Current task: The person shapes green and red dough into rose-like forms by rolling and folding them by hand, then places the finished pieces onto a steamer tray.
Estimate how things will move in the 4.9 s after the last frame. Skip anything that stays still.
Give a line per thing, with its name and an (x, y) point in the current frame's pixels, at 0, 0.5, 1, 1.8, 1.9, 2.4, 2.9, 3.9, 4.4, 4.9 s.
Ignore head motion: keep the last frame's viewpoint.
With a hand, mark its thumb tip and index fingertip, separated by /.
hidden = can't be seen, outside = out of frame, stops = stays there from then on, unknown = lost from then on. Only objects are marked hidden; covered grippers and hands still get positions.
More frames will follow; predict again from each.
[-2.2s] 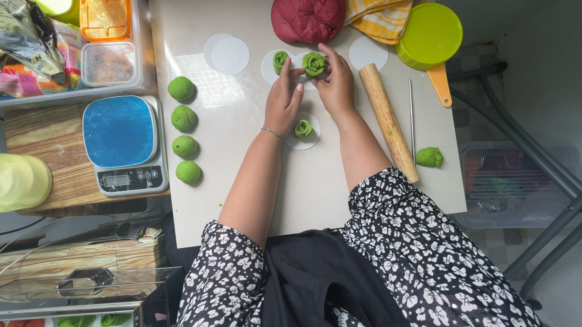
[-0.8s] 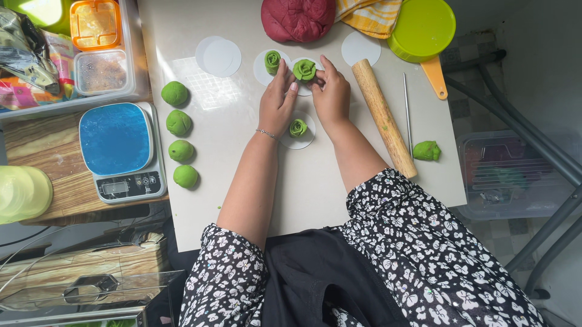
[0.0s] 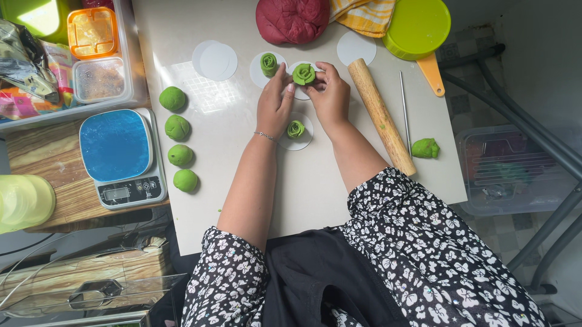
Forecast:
right hand: (306, 88)/(318, 63) (314, 89)/(318, 68) (316, 87)/(323, 62) (317, 89)/(317, 59) (319, 86)/(316, 60) (313, 92)/(315, 68) (313, 94)/(319, 67) (310, 96)/(317, 67) (310, 90)/(318, 67) (309, 90)/(320, 63)

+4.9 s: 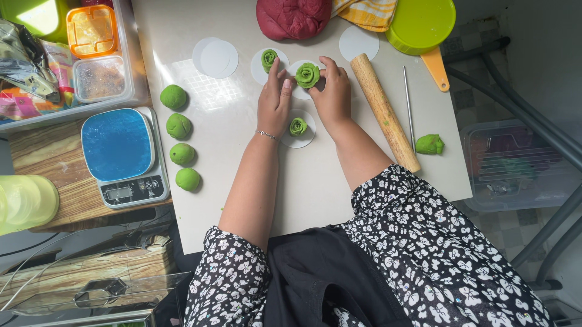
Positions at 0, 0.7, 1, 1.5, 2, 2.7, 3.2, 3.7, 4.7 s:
large green dough rose: (307, 75) (306, 79) (306, 79) (306, 79) (307, 80) (307, 80) (306, 80) (306, 76) (305, 58)
white paper liner: (305, 82) (305, 82) (305, 82) (305, 82) (305, 82) (305, 82) (305, 82) (304, 82) (303, 66)
right hand: (311, 87)/(321, 60) (303, 90)/(314, 57) (302, 90)/(315, 57) (305, 90)/(314, 61) (306, 90)/(316, 61) (323, 87)/(317, 66) (321, 91)/(314, 68) (318, 88)/(322, 72) (333, 78)/(337, 53)

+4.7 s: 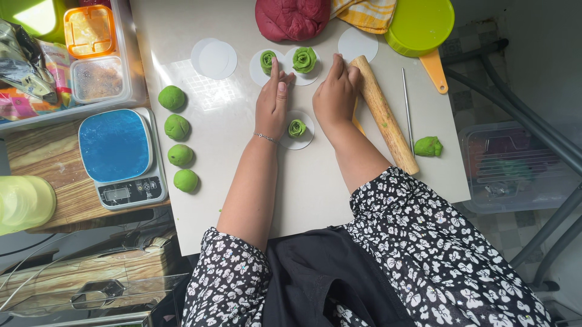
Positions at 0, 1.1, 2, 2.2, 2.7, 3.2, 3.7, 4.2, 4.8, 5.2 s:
small green dough rose: (296, 128) (296, 128) (296, 128) (296, 128) (303, 104) (320, 84) (327, 88) (335, 62) (333, 57) (333, 57)
white paper liner: (296, 131) (296, 131) (296, 131) (296, 131) (300, 106) (318, 89) (324, 92) (332, 67) (330, 62) (330, 62)
white paper liner: (357, 45) (336, 66) (332, 113) (334, 118) (336, 126) (330, 119) hidden hidden (333, 124) (333, 124)
left hand: (281, 84)/(274, 59) (262, 193)/(269, 180) (300, 187)/(291, 166) (310, 175)/(298, 151) (307, 142)/(299, 121) (314, 128)/(312, 102) (310, 126)/(306, 104) (309, 125)/(306, 104) (303, 127)/(304, 109) (200, 184)/(185, 172)
right hand: (331, 80)/(336, 55) (330, 92)/(333, 79) (334, 129)/(337, 122) (331, 132)/(330, 126) (328, 128)/(332, 133) (324, 128)/(316, 114) (324, 122)/(328, 105) (322, 103)/(336, 81) (331, 99)/(330, 90) (290, 141)/(282, 132)

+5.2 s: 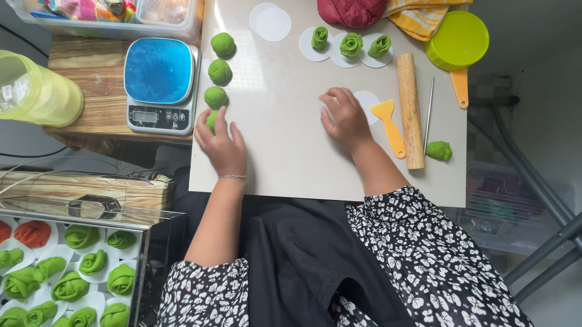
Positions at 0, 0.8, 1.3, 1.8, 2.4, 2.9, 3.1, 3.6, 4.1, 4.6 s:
white paper liner: (364, 107) (364, 107) (364, 107) (364, 107) (364, 107) (364, 107) (364, 107) (364, 108) (361, 91) (366, 86)
green dough ball: (214, 121) (228, 118) (316, 125) (311, 124) stops
left hand: (230, 126)/(224, 108) (236, 128)/(227, 111) (313, 129)/(317, 116) (312, 134)/(312, 111) (307, 133)/(310, 112) (308, 132)/(309, 113) (308, 126)/(308, 109) (306, 124)/(309, 109) (308, 124)/(311, 110) (316, 132)/(312, 110)
right hand: (324, 109)/(320, 98) (300, 132)/(300, 121) (323, 122)/(318, 118) (313, 123)/(310, 117) (304, 132)/(306, 117) (310, 127)/(307, 117) (309, 127)/(305, 119) (328, 123)/(347, 109) (338, 117)/(349, 102) (385, 130)/(399, 107)

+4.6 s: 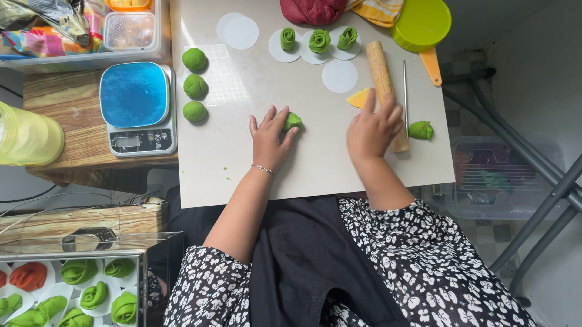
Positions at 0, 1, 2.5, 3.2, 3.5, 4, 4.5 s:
green dough ball: (292, 122) (290, 130) (284, 130) (286, 138) (287, 138) (288, 135) (288, 133)
wooden rolling pin: (387, 96) (311, 123) (291, 134) (292, 154) (291, 153) (291, 133) (291, 116)
left hand: (297, 129)/(289, 109) (289, 139)/(284, 124) (275, 123)/(268, 108) (279, 163)/(269, 141) (284, 164)/(268, 140) (279, 121)/(259, 101) (270, 93)/(256, 78)
right hand: (363, 117)/(372, 92) (315, 131)/(315, 113) (294, 135)/(287, 124) (309, 151)/(316, 132) (309, 147)/(314, 126) (309, 110)/(310, 87) (310, 84)/(303, 56)

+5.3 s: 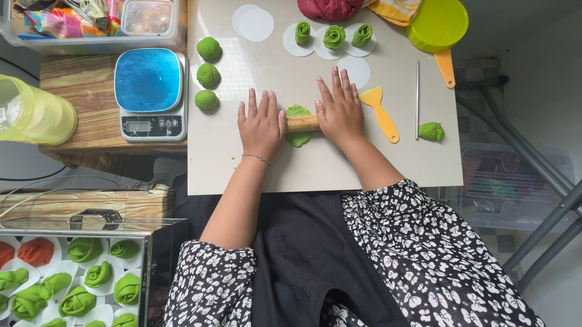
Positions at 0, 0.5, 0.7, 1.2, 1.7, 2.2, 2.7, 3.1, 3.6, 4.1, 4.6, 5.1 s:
wooden rolling pin: (301, 124) (300, 141) (300, 143) (299, 123) (298, 105) (297, 111) (296, 124) (297, 130) (295, 125) (295, 123) (294, 118) (292, 96)
left hand: (282, 112)/(273, 94) (285, 150)/(276, 127) (287, 155)/(276, 131) (283, 110)/(270, 91) (270, 80)/(260, 58) (272, 95)/(262, 72) (275, 115)/(266, 93) (279, 132)/(272, 110) (300, 145)/(309, 129) (307, 123)/(301, 104) (291, 134)/(295, 115) (296, 88)/(284, 75)
right hand: (318, 102)/(318, 80) (318, 137)/(322, 112) (318, 140)/(323, 115) (317, 97)/(315, 73) (318, 65)/(310, 34) (314, 77)/(315, 49) (319, 102)/(320, 78) (321, 117)/(322, 95) (315, 104)/(316, 87) (315, 100)/(315, 85) (317, 89)/(319, 75) (309, 92)/(305, 83)

